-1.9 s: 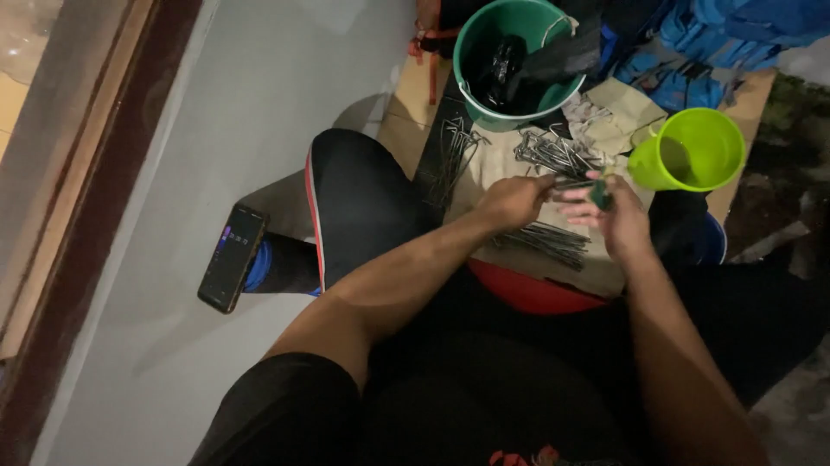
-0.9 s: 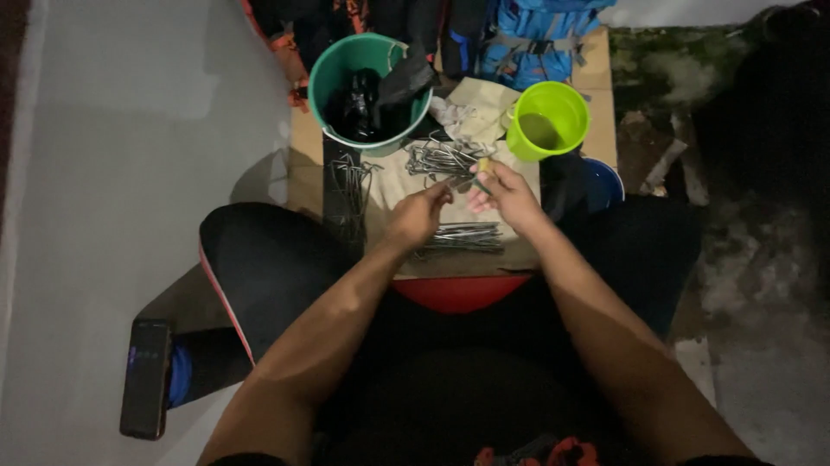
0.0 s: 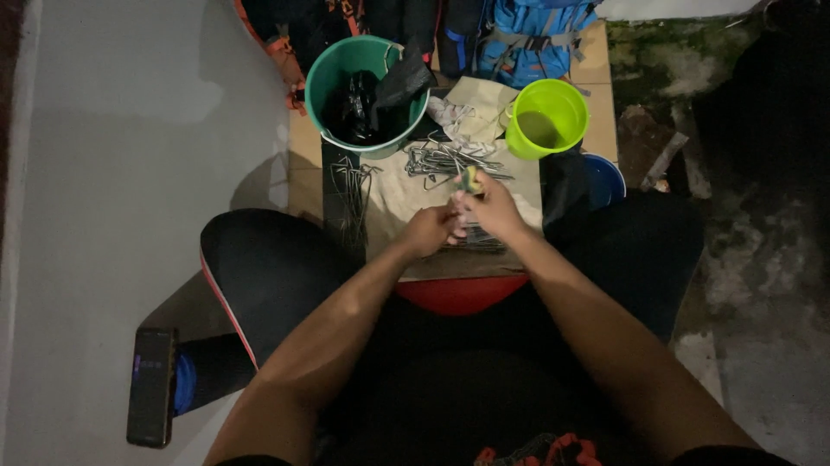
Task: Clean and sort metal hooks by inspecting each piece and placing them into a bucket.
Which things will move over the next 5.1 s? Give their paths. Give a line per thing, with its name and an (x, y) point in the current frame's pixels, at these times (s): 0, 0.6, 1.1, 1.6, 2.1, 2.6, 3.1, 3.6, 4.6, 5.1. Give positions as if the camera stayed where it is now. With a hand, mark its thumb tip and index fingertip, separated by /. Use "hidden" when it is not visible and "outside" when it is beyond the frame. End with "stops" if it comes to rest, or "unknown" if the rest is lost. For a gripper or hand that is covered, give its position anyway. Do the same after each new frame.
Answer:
green and yellow sponge: (471, 180) (494, 173) (514, 151) (454, 219) (477, 203) (461, 190) (457, 190) (463, 195) (469, 168) (471, 168)
metal hook: (460, 185) (468, 158) hidden hidden hidden hidden hidden hidden hidden hidden
small bunch of metal hooks: hidden hidden hidden (443, 225) (449, 209) (445, 186) (439, 185) (442, 187) (449, 178) (457, 191)
left hand: (458, 220)/(462, 214) (413, 183)/(416, 181) (430, 219)/(426, 209) (436, 218)/(431, 217) (437, 221)/(436, 210) (436, 197)/(443, 193) (417, 177)/(418, 174) (420, 170)/(422, 170) (439, 178)/(446, 183) (455, 203)/(462, 203)
right hand: (459, 196)/(457, 180) (485, 179)/(484, 168) (507, 160)/(512, 152) (456, 232)/(457, 218) (468, 216)/(468, 211) (469, 180)/(457, 179) (464, 200)/(459, 195) (464, 206)/(470, 212) (470, 173)/(469, 153) (470, 169)/(467, 169)

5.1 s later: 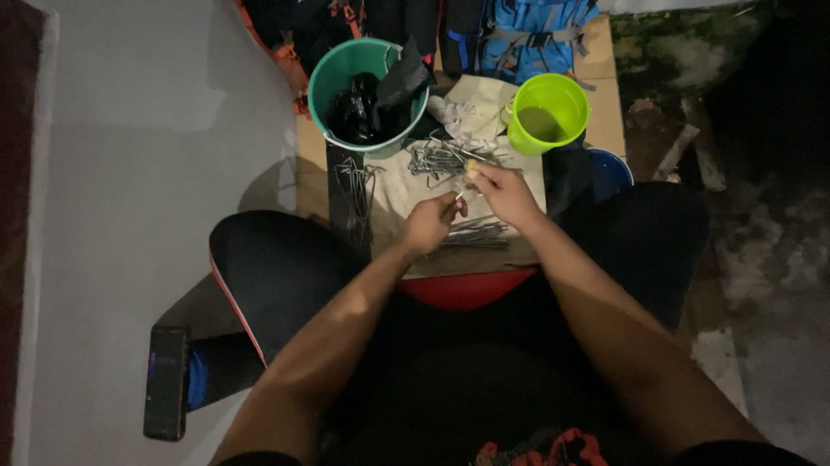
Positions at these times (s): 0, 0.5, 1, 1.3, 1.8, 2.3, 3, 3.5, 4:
green and yellow sponge: (473, 170) (478, 179) (479, 198) (492, 180) (459, 198) (491, 180) (478, 194) (469, 188) (472, 190)
small bunch of metal hooks: (460, 193) (452, 199) (455, 196) (446, 191) (426, 189) (439, 197) (429, 190) (446, 196) (439, 188)
left hand: (458, 204)/(465, 205) (453, 205)/(456, 206) (454, 202)/(455, 212) (450, 205)/(452, 198) (449, 184)/(441, 182) (418, 178)/(422, 181) (401, 173)/(412, 174) (432, 179)/(441, 176) (413, 172)/(425, 166)
right hand: (472, 170)/(469, 170) (475, 174)/(473, 179) (461, 188)/(469, 183) (493, 157)/(488, 167) (450, 208)/(454, 190) (494, 180)/(495, 172) (483, 197)/(481, 188) (460, 199)/(463, 184) (461, 205)/(461, 191)

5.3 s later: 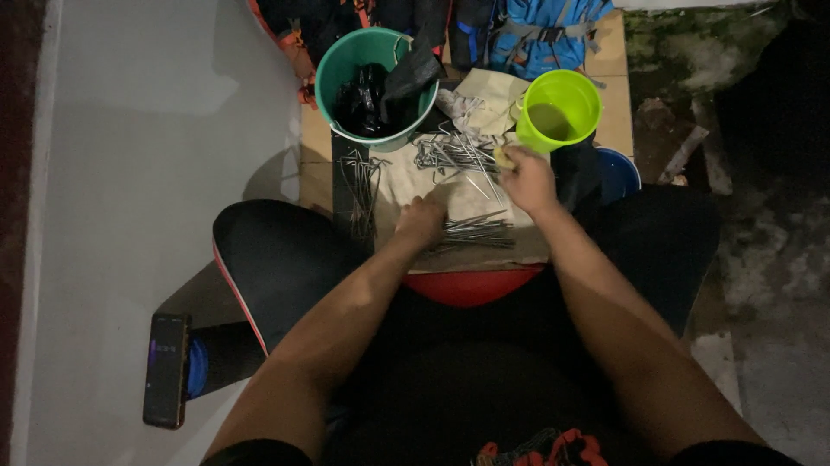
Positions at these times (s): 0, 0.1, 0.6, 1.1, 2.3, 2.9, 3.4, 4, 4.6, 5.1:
green and yellow sponge: (503, 158) (492, 172) (523, 119) (540, 112) (556, 93) hidden hidden hidden hidden (554, 88)
left hand: (440, 226)/(435, 220) (439, 224)/(437, 224) (441, 224)/(440, 220) (445, 211)/(439, 217) (454, 215)/(451, 199) (455, 215)/(452, 206) (452, 209)/(451, 205) stops
right hand: (501, 168)/(500, 147) (492, 184)/(488, 170) (531, 119)/(531, 105) (549, 117)/(547, 123) (550, 95)/(548, 102) (562, 65)/(562, 77) (548, 80)/(554, 66) (569, 58)/(570, 62) (582, 42)/(574, 52) (543, 76)/(550, 74)

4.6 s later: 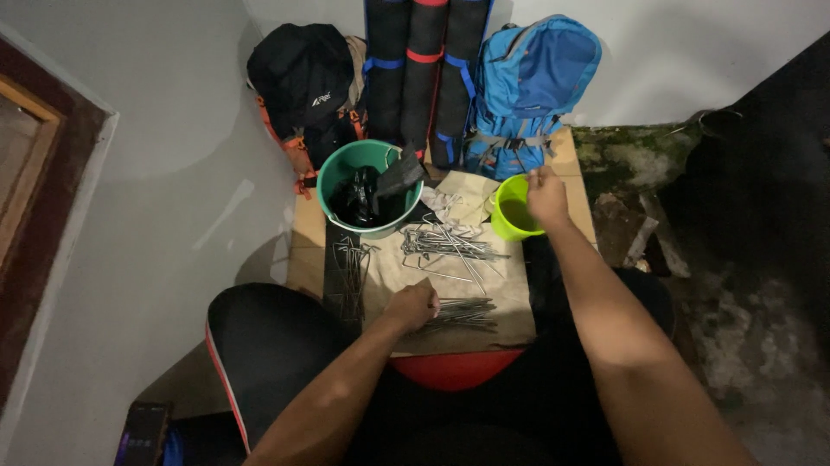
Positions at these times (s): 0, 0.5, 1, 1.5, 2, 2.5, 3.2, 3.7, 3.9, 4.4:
green and yellow sponge: hidden (516, 204) (529, 203) (536, 202) (465, 298) (477, 289) (479, 275) (485, 296) (472, 290) (460, 300)
metal hook: hidden (448, 300) (454, 300) (455, 300) (449, 289) (454, 290) (449, 287) (440, 289) stops
left hand: (434, 313)/(432, 304) (434, 310)/(431, 305) (431, 297)/(436, 294) (436, 298)/(437, 294) (439, 283)/(446, 287) (431, 284)/(438, 286) (420, 276)/(430, 279) (401, 268)/(409, 270) (419, 275)/(427, 275) (411, 271)/(418, 286)
right hand: (536, 170)/(530, 176) (506, 195)/(512, 193) (519, 204)/(528, 193) (526, 208)/(535, 196) (463, 307)/(457, 286) (475, 292)/(479, 290) (475, 276)/(490, 280) (474, 302)/(474, 297) (460, 297)/(465, 284) (457, 307)/(466, 304)

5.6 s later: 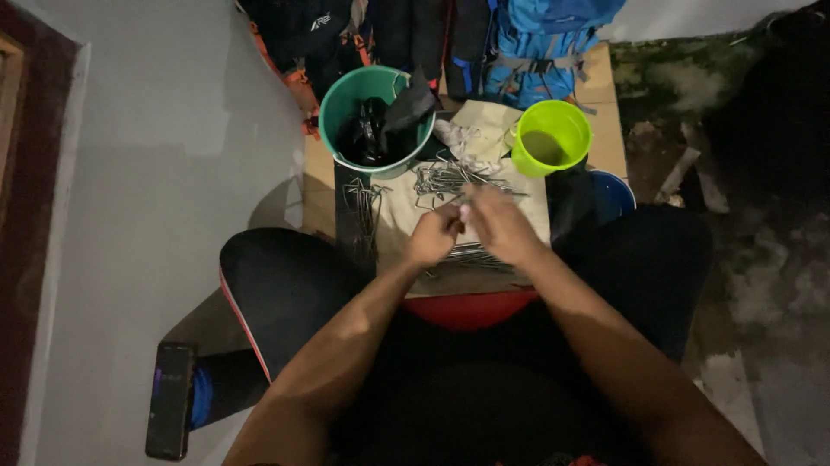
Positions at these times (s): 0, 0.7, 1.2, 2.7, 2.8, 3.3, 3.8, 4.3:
left hand: (459, 222)/(466, 223) (441, 197)/(445, 195) (437, 218)/(435, 212) (427, 224)/(420, 209) (429, 227)/(423, 213) (432, 238)/(439, 222) (428, 236)/(434, 217) (428, 237)/(429, 220)
right hand: (467, 214)/(463, 185) (491, 214)/(488, 210) (477, 204)/(486, 199) (464, 212)/(468, 199) (466, 209)/(468, 198) (463, 194)/(458, 187) (468, 190)/(461, 182) (467, 207)/(473, 205)

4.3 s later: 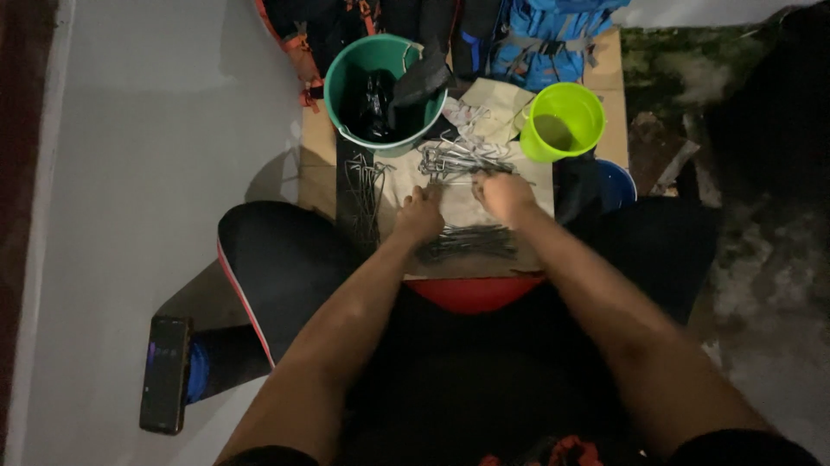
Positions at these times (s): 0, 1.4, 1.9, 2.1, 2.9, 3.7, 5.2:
green and yellow sponge: hidden hidden (486, 199) hidden hidden (473, 205) (482, 171)
metal hook: (453, 184) (456, 197) (459, 190) (464, 203) (458, 185) (443, 190) (474, 187)
left hand: (434, 216)/(435, 199) (456, 202)/(457, 196) (440, 186)/(447, 180) (451, 196)/(464, 195) (425, 175)/(434, 175) (420, 169)/(410, 162) (464, 196)/(469, 193)
right hand: (476, 188)/(482, 185) (461, 226)/(457, 191) (484, 208)/(484, 199) (467, 229)/(472, 218) (495, 200)/(506, 173) (462, 207)/(460, 191) (476, 182)/(478, 163)

